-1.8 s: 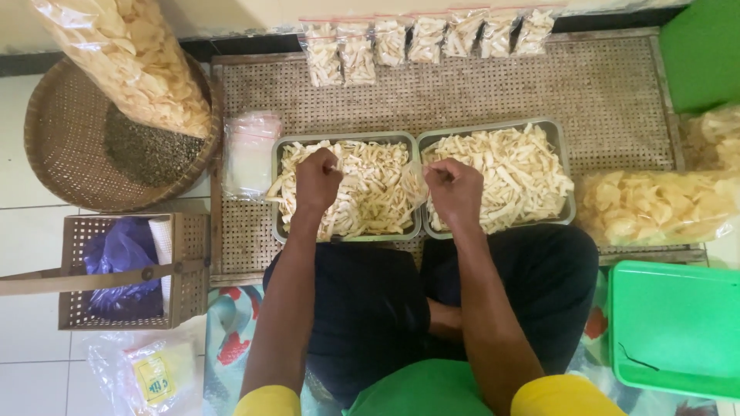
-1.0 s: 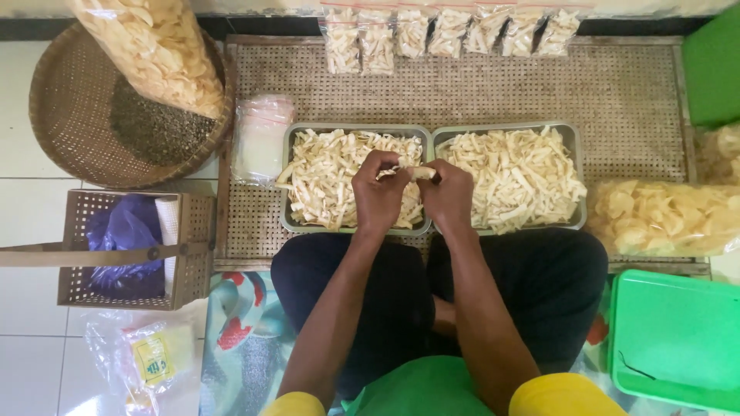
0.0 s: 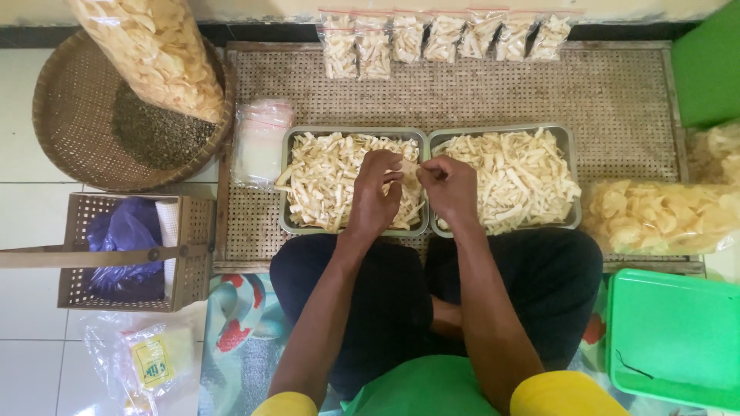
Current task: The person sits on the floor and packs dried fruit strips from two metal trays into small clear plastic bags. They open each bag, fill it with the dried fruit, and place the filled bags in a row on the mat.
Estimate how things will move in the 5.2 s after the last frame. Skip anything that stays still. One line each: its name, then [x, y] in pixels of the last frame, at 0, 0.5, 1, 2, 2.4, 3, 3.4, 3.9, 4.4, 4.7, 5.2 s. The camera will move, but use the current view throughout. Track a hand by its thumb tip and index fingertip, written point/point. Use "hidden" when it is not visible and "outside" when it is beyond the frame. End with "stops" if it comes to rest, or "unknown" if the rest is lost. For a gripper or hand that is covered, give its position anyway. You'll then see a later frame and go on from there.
pale dried fruit strips: hidden hidden hidden hidden [330, 152] [396, 172] [412, 179] hidden hidden hidden hidden
pale dried fruit strips: [283, 179] [283, 179] [283, 179] [283, 179] [283, 179] [283, 179] [283, 179] [283, 179] [283, 176] [280, 173] [291, 155]
left hand: [398, 178]/[401, 155] [392, 186]/[392, 176] [367, 160]/[373, 153] [334, 180]/[338, 180] [326, 165]/[329, 164] [405, 168]/[402, 166] [414, 181]/[417, 173] [339, 153]/[334, 144] [280, 185]/[275, 177] [279, 184]/[276, 179] [283, 160]/[287, 157]
right hand: [421, 170]/[420, 167] [422, 173]/[421, 168] [420, 173]/[418, 167] [437, 172]/[437, 168] [435, 173]/[435, 168] [417, 174]/[418, 172] [419, 172]/[419, 170] [427, 171]/[424, 166] [435, 172]/[432, 166] stops

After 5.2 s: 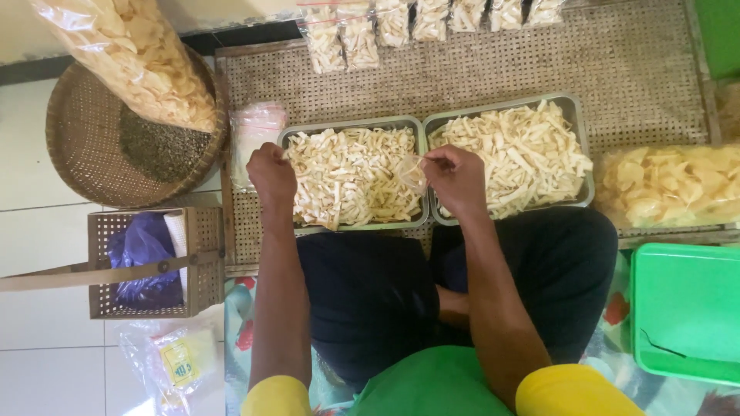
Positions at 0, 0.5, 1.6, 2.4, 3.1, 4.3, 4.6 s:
small clear plastic bag: [412, 173] [402, 171] [405, 173] [401, 173] [406, 171] [397, 175] [406, 177]
pale dried fruit strips: [284, 155] [375, 162] [393, 162] hidden hidden hidden hidden
pale dried fruit strips: hidden hidden hidden hidden hidden [364, 161] [401, 168]
left hand: [279, 161]/[282, 157] [383, 164]/[374, 157] [394, 175]/[398, 163] [382, 170]/[391, 160] [320, 193]/[306, 159] [374, 160]/[365, 150] [397, 168]/[400, 160]
right hand: [426, 162]/[425, 157] [417, 166]/[417, 161] [410, 169]/[411, 163] [412, 162]/[412, 158] [418, 161]/[415, 157] [409, 165]/[409, 161] [407, 166]/[410, 163]

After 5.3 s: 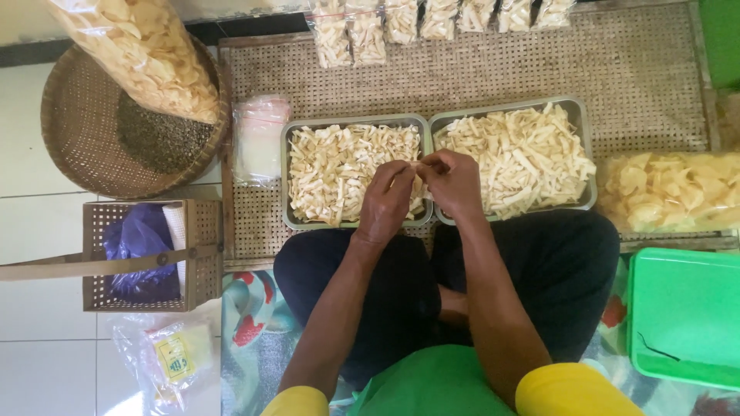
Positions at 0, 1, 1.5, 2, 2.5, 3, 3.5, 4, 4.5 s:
pale dried fruit strips: hidden hidden hidden hidden [317, 164] [345, 141] [406, 166] hidden hidden
left hand: [413, 177]/[414, 168] [409, 175]/[413, 168] [316, 147]/[312, 136] [327, 190]/[319, 167] [317, 177]/[318, 172] [345, 146]/[342, 142] [402, 170]/[402, 162] [414, 177]/[405, 159] [377, 157]/[376, 150]

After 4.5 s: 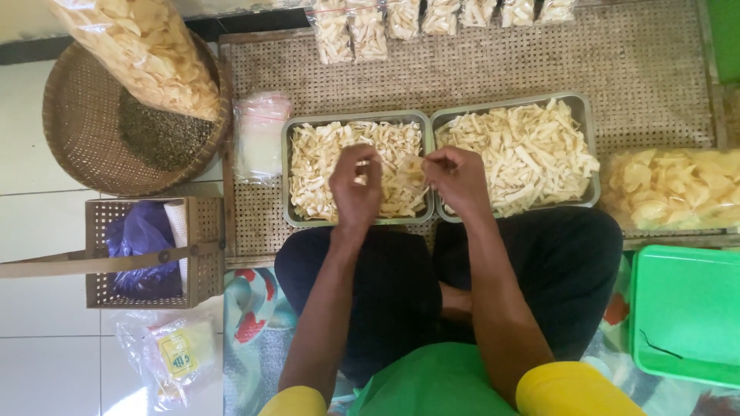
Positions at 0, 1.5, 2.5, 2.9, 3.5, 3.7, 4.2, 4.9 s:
small clear plastic bag: [412, 172] [401, 156] [434, 159] [436, 158] [432, 164] [430, 166] [414, 172] [414, 174]
pale dried fruit strips: hidden hidden hidden hidden [329, 149] [324, 149] [377, 157] [405, 176]
left hand: [378, 155]/[378, 148] [383, 160]/[379, 152] [327, 136]/[320, 130] [339, 170]/[342, 151] [330, 158]/[330, 148] [324, 153]/[321, 146] [380, 155]/[370, 146] [403, 180]/[400, 172]
right hand: [425, 163]/[422, 160] [422, 142]/[421, 135] [450, 143]/[446, 142] [453, 143]/[449, 143] [448, 149]/[444, 149] [445, 152]/[442, 150] [425, 162]/[424, 160] [425, 161]/[421, 160]

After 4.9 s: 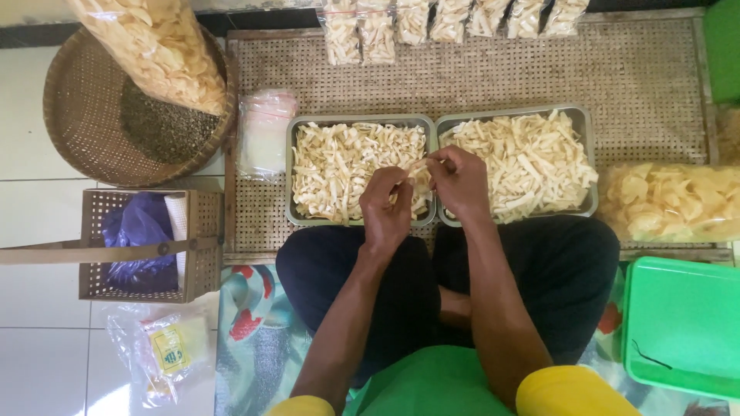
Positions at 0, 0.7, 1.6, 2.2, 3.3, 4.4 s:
small clear plastic bag: [420, 174] [417, 172] [413, 170] [418, 162] [415, 163] [435, 167]
left hand: [408, 180]/[406, 172] [406, 178]/[402, 158] [382, 180]/[373, 170] [407, 175]/[397, 161] [354, 135]/[372, 143] [335, 156]/[339, 148]
right hand: [430, 162]/[426, 161] [428, 159]/[423, 157] [428, 154]/[422, 151] [450, 149]/[445, 144] [443, 150]/[438, 150] [450, 158]/[449, 154]

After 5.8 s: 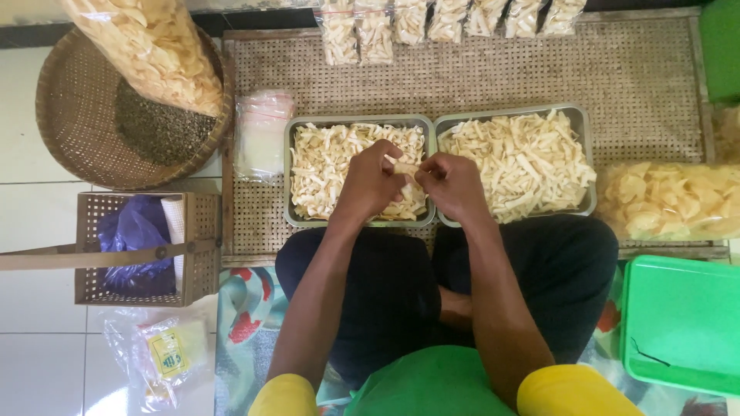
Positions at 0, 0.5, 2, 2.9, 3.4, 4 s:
small clear plastic bag: [412, 176] [416, 179] [422, 181] [419, 184] [415, 190] [422, 174]
pale dried fruit strips: [399, 165] [413, 171] hidden hidden hidden hidden
left hand: [405, 181]/[401, 159] [410, 172]/[414, 169] [411, 181]/[411, 161] [412, 174]/[411, 170] [404, 185]/[399, 181] [391, 180]/[402, 168]
right hand: [416, 174]/[420, 172] [414, 172]/[419, 172] [437, 169]/[434, 169] [421, 175]/[422, 175] [416, 178]/[416, 180] [437, 154]/[441, 156]

